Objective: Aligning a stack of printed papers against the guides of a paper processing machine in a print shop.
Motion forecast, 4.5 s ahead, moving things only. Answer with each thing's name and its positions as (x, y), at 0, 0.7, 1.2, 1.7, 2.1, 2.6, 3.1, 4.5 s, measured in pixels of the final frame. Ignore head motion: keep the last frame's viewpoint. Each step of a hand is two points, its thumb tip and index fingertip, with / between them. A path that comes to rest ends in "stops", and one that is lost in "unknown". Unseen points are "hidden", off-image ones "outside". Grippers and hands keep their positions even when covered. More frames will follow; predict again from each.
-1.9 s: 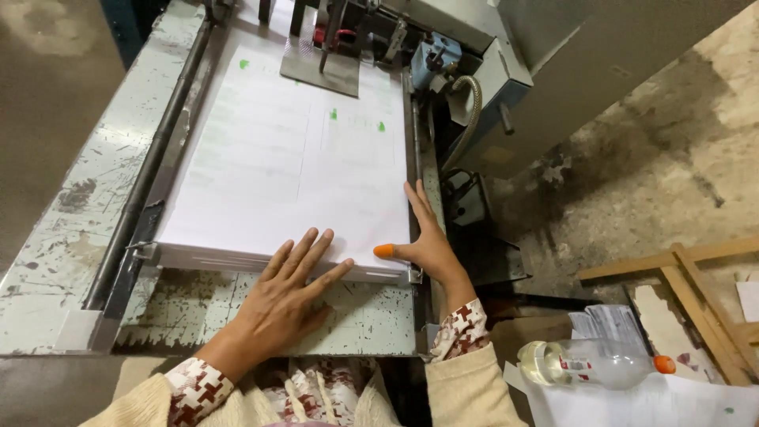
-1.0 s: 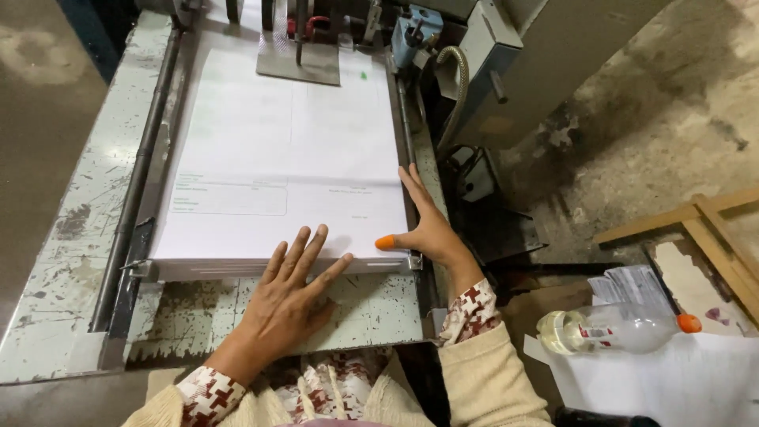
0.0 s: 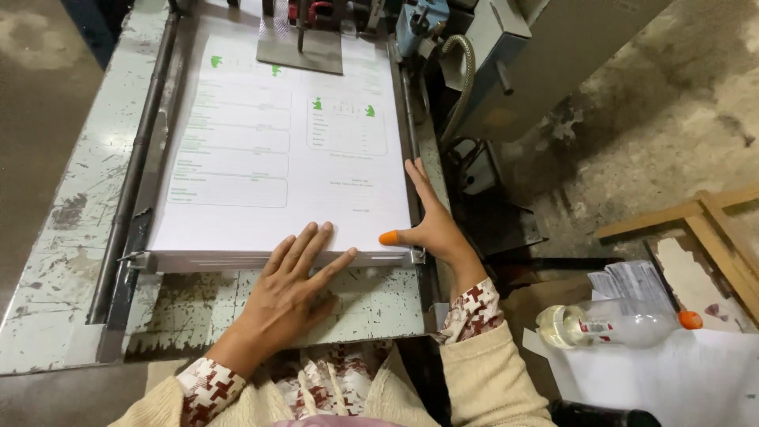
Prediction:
right hand: (380, 238)/(409, 160) (379, 235)/(412, 159) (367, 237)/(418, 159) (388, 239)/(420, 168) (382, 237)/(429, 168) (392, 235)/(426, 178) (382, 232)/(432, 178) (366, 244)/(415, 155)

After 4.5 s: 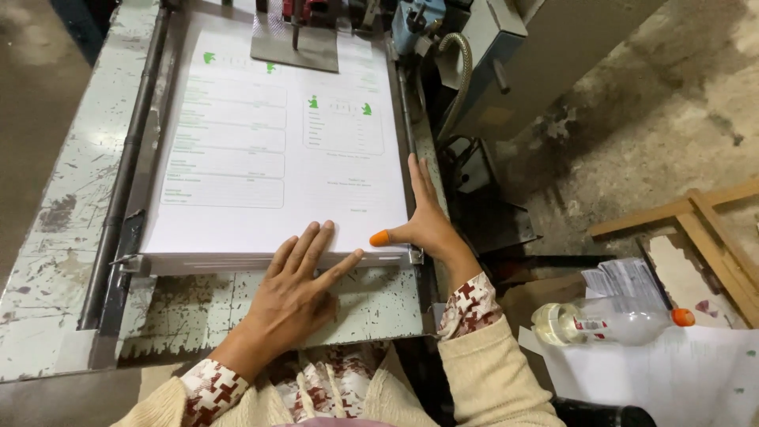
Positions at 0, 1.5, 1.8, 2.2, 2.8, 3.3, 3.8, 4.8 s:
right hand: (365, 245)/(414, 155) (370, 241)/(394, 154) (364, 238)/(389, 151) (371, 242)/(391, 156) (372, 241)/(388, 158) (362, 241)/(385, 155) stops

